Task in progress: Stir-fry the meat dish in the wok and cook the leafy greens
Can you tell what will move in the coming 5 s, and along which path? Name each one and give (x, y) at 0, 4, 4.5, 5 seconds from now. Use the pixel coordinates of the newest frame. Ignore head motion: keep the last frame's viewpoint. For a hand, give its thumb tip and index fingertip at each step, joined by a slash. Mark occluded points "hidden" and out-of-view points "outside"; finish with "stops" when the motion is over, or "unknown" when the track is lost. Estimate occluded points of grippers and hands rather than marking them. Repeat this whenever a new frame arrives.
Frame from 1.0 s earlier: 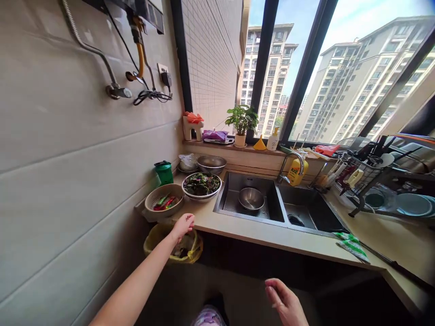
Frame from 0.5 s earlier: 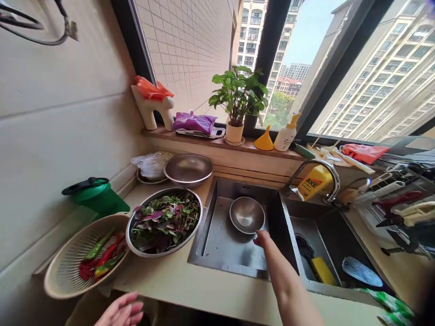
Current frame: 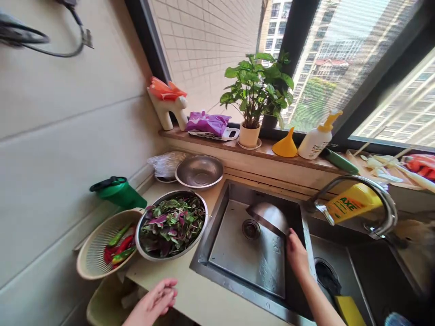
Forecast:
left hand: (174, 288)/(180, 283) (172, 166)/(168, 159) (171, 178)/(168, 175) (163, 180)/(160, 174)

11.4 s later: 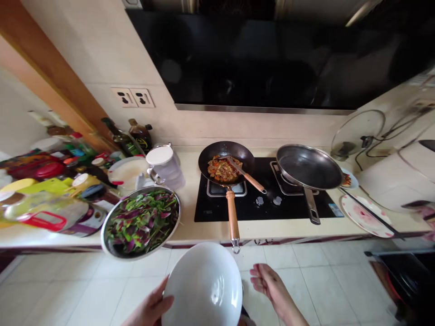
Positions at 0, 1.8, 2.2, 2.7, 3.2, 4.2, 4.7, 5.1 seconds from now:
pale blue plate: (203, 288) (207, 205) stops
clear plastic salt container: hidden (143, 183) (134, 180) (79, 163) (183, 188) (314, 179) (310, 178) (306, 177)
small white plastic spoon: hidden hidden hidden hidden (210, 188) (328, 185) (323, 184) (313, 183)
left hand: (177, 292)/(176, 274) (136, 176)/(138, 178) (124, 175)/(128, 177) (66, 150)/(64, 159) (180, 170)/(176, 178) (303, 164)/(305, 170) (300, 163)/(303, 167) (298, 164)/(301, 167)
right hand: (261, 262)/(255, 267) (168, 203)/(175, 204) (162, 203)/(170, 205) (115, 166)/(138, 163) (216, 183)/(219, 188) (349, 180)/(338, 185) (342, 179)/(332, 184) (327, 176)/(317, 182)

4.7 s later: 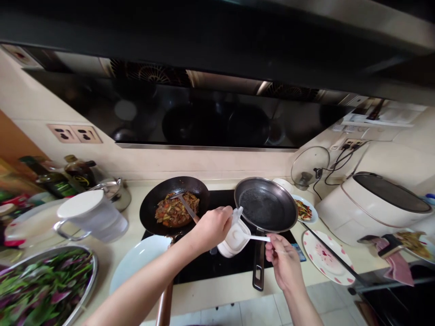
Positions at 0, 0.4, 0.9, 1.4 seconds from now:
clear plastic salt container: (234, 237) (234, 234) (236, 223) (231, 230)
small white plastic spoon: (257, 238) (249, 236) (270, 207) (274, 210)
left hand: (228, 217)/(226, 224) (230, 215)/(229, 222) (229, 206)/(230, 212) (225, 212)/(225, 219)
right hand: (271, 234)/(268, 237) (259, 229)/(256, 233) (284, 206)/(283, 207) (290, 209)/(290, 211)

